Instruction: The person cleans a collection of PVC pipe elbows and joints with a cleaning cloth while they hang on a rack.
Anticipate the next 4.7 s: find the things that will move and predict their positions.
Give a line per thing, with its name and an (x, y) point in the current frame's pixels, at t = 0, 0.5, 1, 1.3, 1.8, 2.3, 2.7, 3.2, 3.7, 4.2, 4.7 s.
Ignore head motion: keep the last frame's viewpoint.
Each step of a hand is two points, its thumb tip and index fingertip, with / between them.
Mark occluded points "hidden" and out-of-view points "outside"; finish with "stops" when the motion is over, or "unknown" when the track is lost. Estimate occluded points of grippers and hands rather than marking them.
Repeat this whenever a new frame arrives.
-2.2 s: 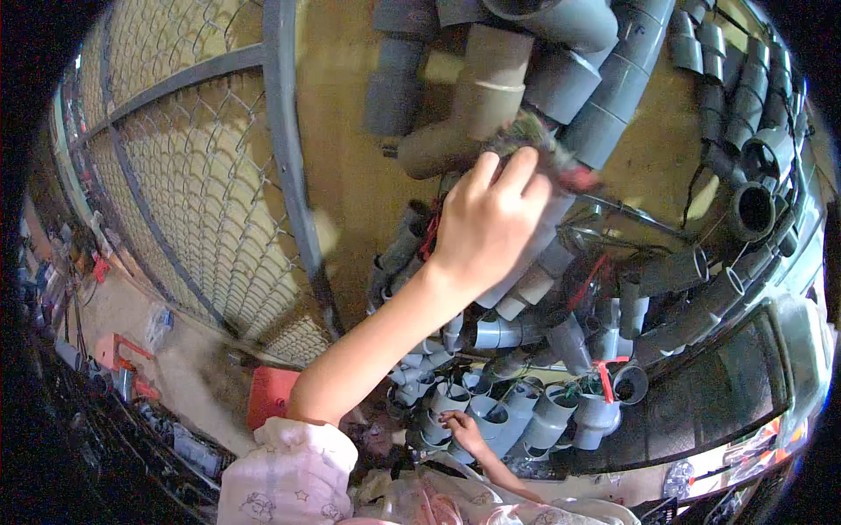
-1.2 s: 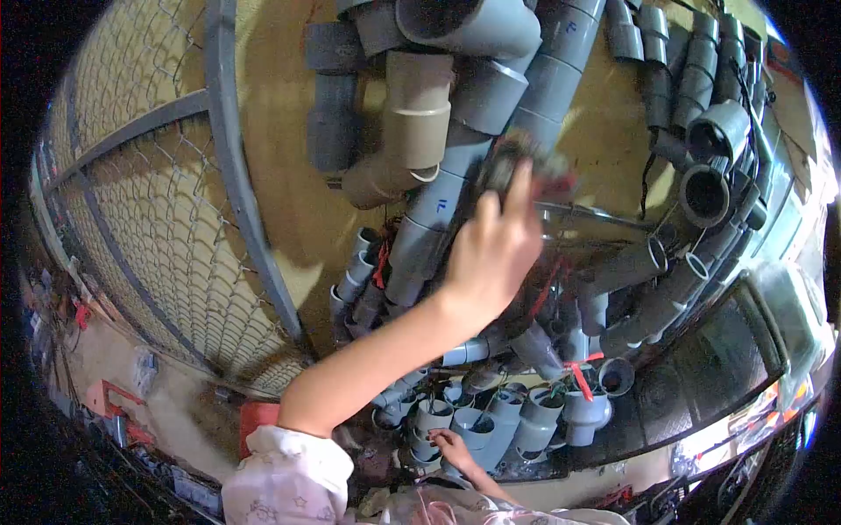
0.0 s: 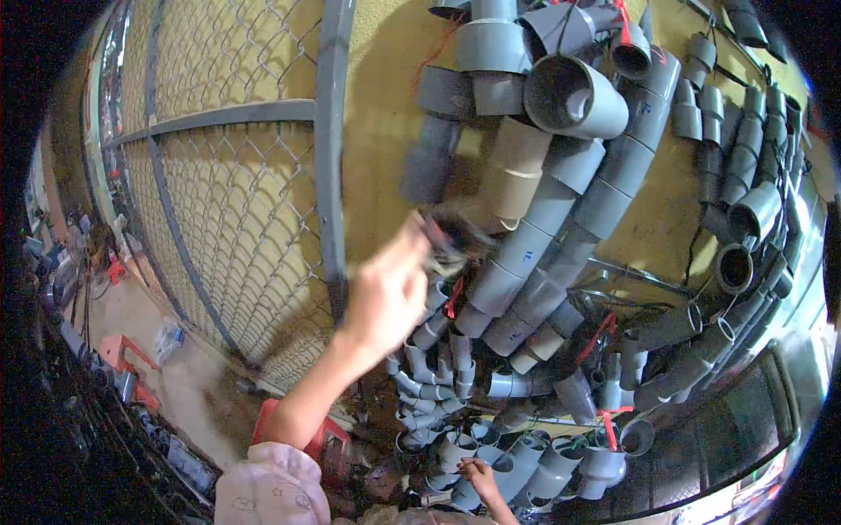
red and green knitted cloth: (453, 239) (432, 131) (416, 359) (466, 403) (412, 401) (421, 435) (444, 477) (455, 471) (520, 489) (606, 432) (536, 412)
string of blue-grey PVC reducers: (516, 385) (516, 385) (516, 385) (516, 385) (516, 385) (516, 385) (516, 385) (516, 385) (516, 385) (516, 385) (509, 400)
left hand: (412, 268)/(422, 239) (430, 184)/(440, 159) (395, 349)/(422, 339) (423, 386)/(458, 348) (413, 393)/(418, 375) (408, 418)/(423, 399) (437, 468)/(442, 462) (444, 482)/(446, 475) (492, 486)/(477, 485) (500, 398)/(495, 389) (502, 421)/(498, 417)
right hand: (467, 462)/(462, 462) (461, 465)/(454, 463) (448, 449)/(445, 435) (451, 416)/(449, 383) (441, 385)/(445, 353) (514, 426)/(487, 409) (471, 480)/(464, 474) (481, 478)/(475, 471) (567, 474)/(555, 468) (570, 452)/(614, 415) (516, 426)/(530, 400)

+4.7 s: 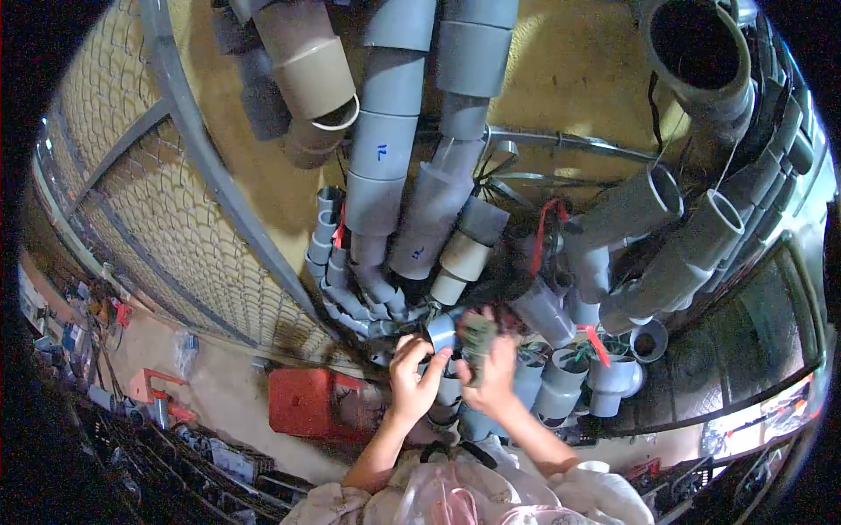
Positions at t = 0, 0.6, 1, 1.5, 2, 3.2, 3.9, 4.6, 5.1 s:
red and green knitted cloth: (476, 341) (485, 351) (469, 365) (461, 367) (528, 352) hidden hidden hidden hidden
string of blue-grey PVC reducers: (444, 329) (451, 326) (462, 324) (472, 332) (491, 333) (490, 336) (490, 332) (467, 304) (480, 304)
left hand: (438, 356)/(433, 352) (435, 352)/(432, 356) (434, 344)/(432, 360) (429, 354)/(428, 372) (437, 358)/(436, 378) (433, 363)/(450, 365) (458, 366)/(460, 367) (428, 355)/(440, 356) (435, 358)/(436, 364)
right hand: (454, 361)/(465, 328) (469, 372)/(473, 355) (480, 371)/(473, 343) (509, 339)/(484, 318) (568, 326)/(546, 302) (512, 330)/(503, 308) (577, 271)/(530, 269) (525, 264)/(539, 215) (493, 316)/(532, 250)

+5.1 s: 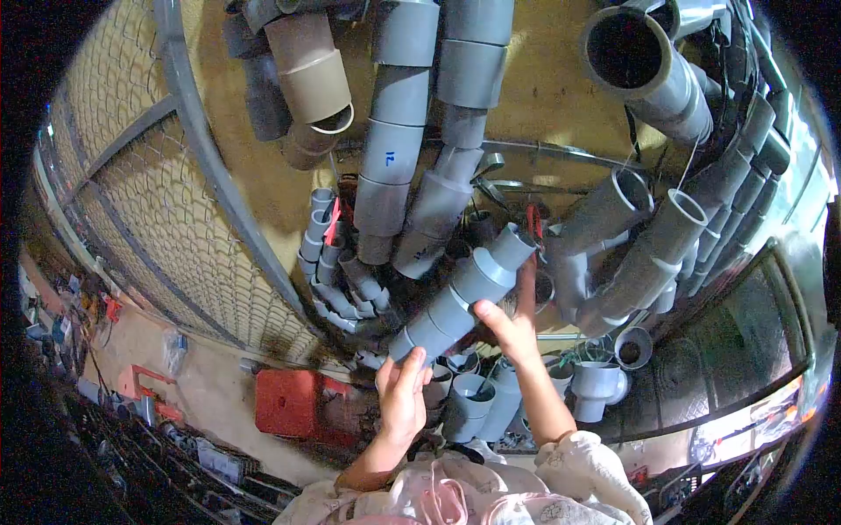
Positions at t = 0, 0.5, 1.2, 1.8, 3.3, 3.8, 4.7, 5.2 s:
red and green knitted cloth: hidden (459, 332) (480, 378) (507, 380) hidden hidden (471, 410) (461, 389)
string of blue-grey PVC reducers: (460, 299) (459, 359) (492, 387) (506, 401) (449, 407) (471, 381) (482, 382) (456, 365)
string of beige and grey PVC reducers: hidden hidden hidden hidden hidden hidden (466, 423) (439, 418)
left hand: (417, 349)/(417, 355) (429, 405)/(426, 400) (446, 435)/(442, 422) (483, 443)/(481, 409) (411, 438)/(417, 418) (432, 446)/(433, 414) (436, 409)/(444, 402) (425, 397)/(428, 386)
right hand: (470, 309)/(511, 251) (479, 367)/(467, 321) (561, 366)/(530, 337) (571, 363)/(536, 363) (416, 424)/(431, 393) (451, 390)/(468, 355) (516, 374)/(488, 376) (450, 402)/(447, 383)

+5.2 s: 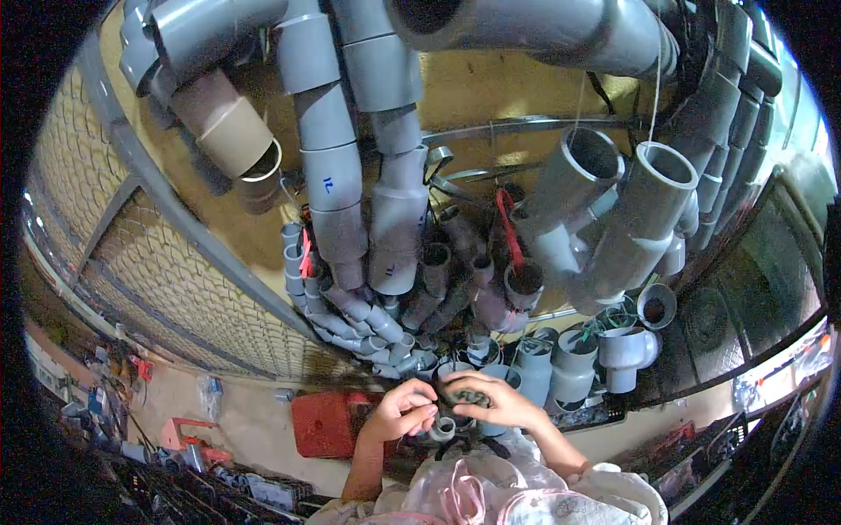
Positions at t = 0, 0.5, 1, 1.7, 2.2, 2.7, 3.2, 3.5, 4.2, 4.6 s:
red and green knitted cloth: (467, 395) (466, 409) (441, 396) (491, 359) (541, 189) (524, 314) (493, 349) (477, 366) (418, 351) (424, 334)
string of blue-grey PVC reducers: (453, 374) (434, 440) (424, 433) (457, 337) (498, 234) (492, 295) stops
string of beige and grey PVC reducers: (444, 429) hidden hidden (467, 422) (467, 328) (458, 330) (452, 330) (438, 320) (436, 309) (427, 311)
left hand: (432, 408)/(433, 397) (431, 406)/(432, 391) (394, 391)/(384, 378) (344, 420)/(389, 321) (478, 192)/(477, 184) (467, 255)/(470, 235) (462, 332)/(463, 324) (452, 352)/(441, 329) (454, 356)/(430, 338) (457, 363)/(424, 331)
right hand: (456, 410)/(451, 391) (456, 426)/(442, 414) (438, 411)/(416, 392) (453, 343)/(465, 333) (521, 183)/(537, 170) (538, 257)/(543, 249) (517, 296)/(547, 264) (463, 380)/(465, 359) (444, 368)/(420, 339) (437, 360)/(420, 332)

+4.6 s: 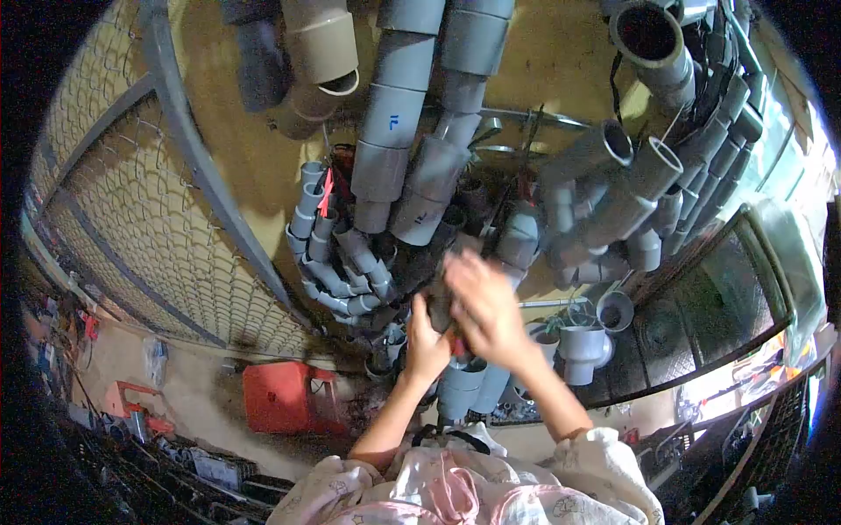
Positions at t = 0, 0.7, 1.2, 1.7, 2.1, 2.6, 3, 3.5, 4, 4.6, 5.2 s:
red and green knitted cloth: (451, 282) (456, 321) (620, 329) (633, 214) (624, 189) (654, 250) (637, 257) (642, 154) (669, 193) (648, 247) (633, 257)
string of beige and grey PVC reducers: (453, 262) (457, 281) (470, 275) (489, 266) (489, 266) (489, 266) (489, 266) (489, 266) (489, 266) hidden hidden
loop of large grey PVC reducers on white cord: (628, 199) (628, 199) (628, 199) (610, 175) (582, 201) (614, 195) (599, 220) (610, 213) (610, 242) (621, 198) (611, 205)
left hand: (468, 319)/(437, 286) (463, 316)/(434, 289) (476, 289)/(464, 262) (590, 278)/(592, 237) (577, 299)/(567, 230) (579, 327)/(586, 270) (561, 307)/(575, 264) (561, 308)/(574, 254) (595, 295)/(581, 193) (591, 249)/(604, 164) (592, 221)/(600, 235)
right hand: (459, 309)/(449, 279) (465, 359)/(438, 343) (677, 328)/(676, 303) (629, 216)/(676, 156) (616, 211)/(650, 164) (629, 252)/(643, 169) (623, 276)/(642, 198) (629, 207)/(640, 148) (642, 250)/(662, 181) (643, 246)/(659, 193) (642, 267)/(652, 226)

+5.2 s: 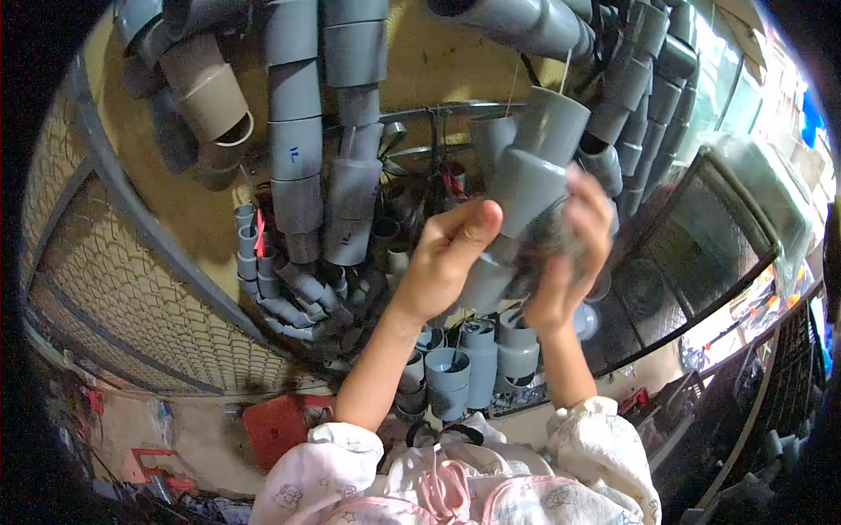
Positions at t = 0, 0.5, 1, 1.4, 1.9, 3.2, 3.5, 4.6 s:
red and green knitted cloth: (549, 239) (565, 300) (550, 267) (574, 273) (580, 197) (547, 189) (552, 230) (609, 269)
loop of large grey PVC reducers on white cord: (526, 184) (478, 189) (547, 173) (516, 174) (537, 186) (488, 164) (499, 141) (486, 171)
left hand: (490, 210)/(514, 220) (427, 181)/(524, 218) (527, 307)/(512, 233) (545, 206)/(522, 163) (526, 237)/(503, 155) (498, 250)/(476, 225) (472, 253)/(441, 203) (442, 263)/(439, 191)
right hand: (563, 248)/(567, 198) (608, 204)/(539, 184) (574, 191)/(548, 155) (625, 278)/(607, 164) (541, 220)/(607, 144) (515, 242)/(500, 223) (529, 301)/(524, 286) (587, 309)/(566, 233)

